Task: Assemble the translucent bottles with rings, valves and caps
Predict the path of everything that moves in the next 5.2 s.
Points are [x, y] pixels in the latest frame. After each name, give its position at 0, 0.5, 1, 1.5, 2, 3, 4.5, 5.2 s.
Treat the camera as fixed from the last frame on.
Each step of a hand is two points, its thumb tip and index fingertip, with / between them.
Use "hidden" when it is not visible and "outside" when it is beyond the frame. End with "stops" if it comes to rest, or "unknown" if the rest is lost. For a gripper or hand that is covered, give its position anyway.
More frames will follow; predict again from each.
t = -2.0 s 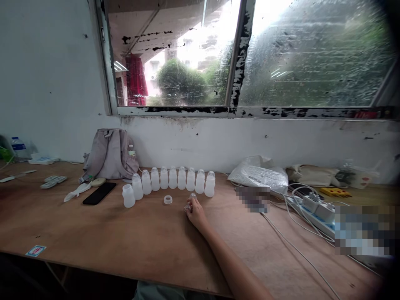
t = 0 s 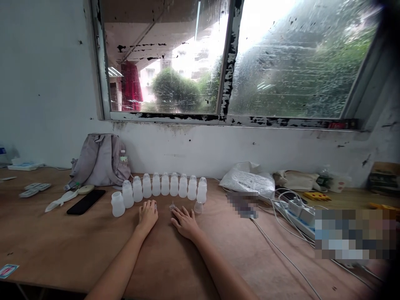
translucent bottle: [127, 196] [127, 196] [127, 196] [133, 179] [174, 206] [187, 216] [191, 213] [179, 207]
white screw ring: hidden hidden hidden hidden hidden hidden [193, 202] [181, 198]
clear dome cap: [126, 183] [126, 183] [130, 174] [134, 164] [175, 188] [188, 199] [195, 198] [197, 199]
left hand: [155, 209]/[157, 206] [154, 208]/[155, 201] [133, 181]/[125, 172] [138, 167]/[136, 160] [173, 187]/[170, 182] [195, 221]/[186, 198] [195, 222]/[193, 209] [185, 214]/[178, 201]
right hand: [173, 220]/[171, 210] [172, 219]/[170, 210] [198, 207]/[194, 206] [197, 206]/[193, 197] [178, 214]/[180, 199] [190, 197]/[188, 199] [197, 193]/[193, 194] [200, 198]/[200, 193]

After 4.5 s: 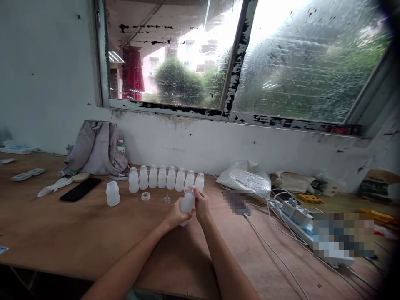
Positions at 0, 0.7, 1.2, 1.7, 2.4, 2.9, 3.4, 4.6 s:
translucent bottle: [186, 206] [175, 199] [176, 201] [179, 203] [182, 214] [174, 208] [181, 214] [126, 187]
white screw ring: [189, 196] [178, 191] [178, 192] [182, 197] [186, 200] [181, 190] [189, 199] [179, 205]
clear silicone nipple valve: hidden [179, 187] [179, 188] hidden hidden [184, 185] [192, 195] [182, 200]
clear dome cap: [191, 192] [193, 193] [190, 200] hidden hidden hidden hidden hidden
left hand: [190, 215]/[189, 202] [180, 207]/[174, 194] [180, 208]/[175, 195] [182, 211]/[180, 200] [189, 218]/[190, 214] [176, 204]/[187, 203] [182, 198]/[191, 211] [131, 182]/[126, 178]
right hand: [194, 187]/[189, 188] [196, 192]/[196, 187] [193, 200]/[189, 194] [187, 193]/[187, 186] [183, 193]/[182, 191] [188, 192]/[184, 193] [193, 191]/[192, 193] [184, 196]/[181, 197]

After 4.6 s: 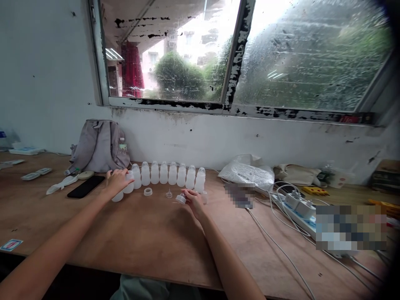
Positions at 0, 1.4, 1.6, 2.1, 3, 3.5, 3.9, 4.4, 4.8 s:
white screw ring: [180, 199] [175, 200] [174, 201] [174, 203] [170, 197] [159, 193] stops
clear silicone nipple valve: [183, 195] [178, 200] [178, 201] [177, 202] [178, 200] [177, 197] stops
left hand: [133, 178]/[128, 175] [177, 205]/[177, 195] [176, 206]/[178, 196] [176, 207]/[178, 199] [173, 202]/[174, 193] [163, 194]/[160, 193] [161, 195]/[160, 193] [159, 194]/[158, 187] [158, 193]/[160, 188]
right hand: [185, 191]/[182, 191] [178, 196]/[179, 198] [177, 198]/[179, 199] [176, 200]/[179, 200] [180, 204]/[178, 198] [181, 205]/[177, 193] [181, 204]/[177, 194] [179, 195]/[177, 193] [180, 195]/[178, 191]

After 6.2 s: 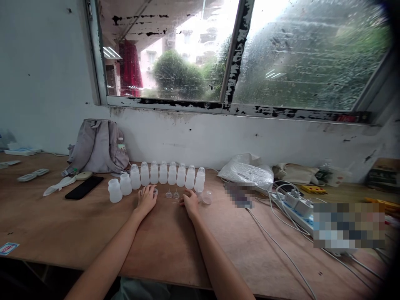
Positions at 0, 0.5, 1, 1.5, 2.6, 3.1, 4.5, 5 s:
translucent bottle: [135, 178] [136, 179] [155, 183] [168, 198] [169, 208] [168, 201] [172, 211] [168, 206]
white screw ring: hidden hidden hidden [168, 188] [176, 192] [168, 187] [176, 198] [174, 189]
clear silicone nipple valve: hidden hidden hidden hidden [178, 186] [168, 181] hidden [177, 183]
clear dome cap: [134, 167] [143, 167] [155, 168] [168, 183] [182, 182] [192, 188] hidden hidden
left hand: [156, 193]/[157, 186] [139, 171]/[136, 165] [159, 176]/[158, 167] [175, 197]/[165, 179] [175, 204]/[179, 209] [171, 193]/[175, 195] [179, 211]/[180, 210] [172, 200]/[178, 200]
right hand: [186, 196]/[184, 189] [185, 196]/[182, 191] [184, 196]/[182, 190] [184, 186]/[178, 186] [184, 181]/[178, 184] [188, 188]/[191, 181] [174, 188]/[173, 193] [185, 185]/[181, 186]

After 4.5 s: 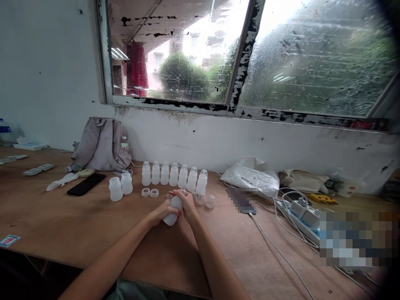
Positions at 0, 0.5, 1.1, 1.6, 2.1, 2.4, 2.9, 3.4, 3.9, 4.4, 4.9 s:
translucent bottle: [173, 212] [168, 208] [172, 210] [165, 198] [137, 178] stops
white screw ring: [177, 199] [175, 190] [182, 194] [184, 192] [173, 201] [172, 206] [170, 213] [174, 204] [170, 202] [169, 202] [164, 194]
clear silicone nipple valve: hidden [178, 184] [185, 190] [187, 189] [177, 198] [174, 200] [171, 206] [176, 200] [173, 200] [175, 201] [179, 200]
left hand: [179, 213]/[180, 212] [173, 202]/[179, 202] [176, 196]/[182, 207] [170, 195]/[168, 182] [142, 176]/[141, 168] [142, 178]/[140, 170] [145, 174]/[144, 165] [172, 200]/[175, 195] [173, 207]/[174, 197] [170, 207]/[174, 198] [164, 199]/[166, 190]
right hand: [175, 190]/[174, 194] [186, 187]/[183, 188] [187, 188]/[185, 187] [189, 187]/[187, 186] [177, 194]/[175, 195] [173, 198]/[173, 200] [169, 205]/[171, 205] [176, 198]/[176, 200] [176, 205]/[173, 198] [174, 204]/[172, 200] [183, 204]/[178, 198]

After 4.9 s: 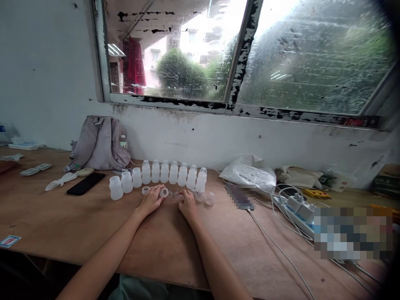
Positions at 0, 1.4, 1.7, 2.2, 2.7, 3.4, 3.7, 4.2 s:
left hand: [164, 197]/[166, 188] [162, 194]/[165, 188] [161, 193]/[165, 188] [165, 195]/[167, 192] [167, 197]/[169, 193] [165, 196]/[166, 190] [162, 195]/[163, 191] [148, 165]/[146, 160]
right hand: [183, 201]/[178, 195] [191, 196]/[187, 187] [192, 196]/[189, 188] [184, 197]/[181, 198] [185, 197]/[182, 198] [179, 200]/[175, 198] stops

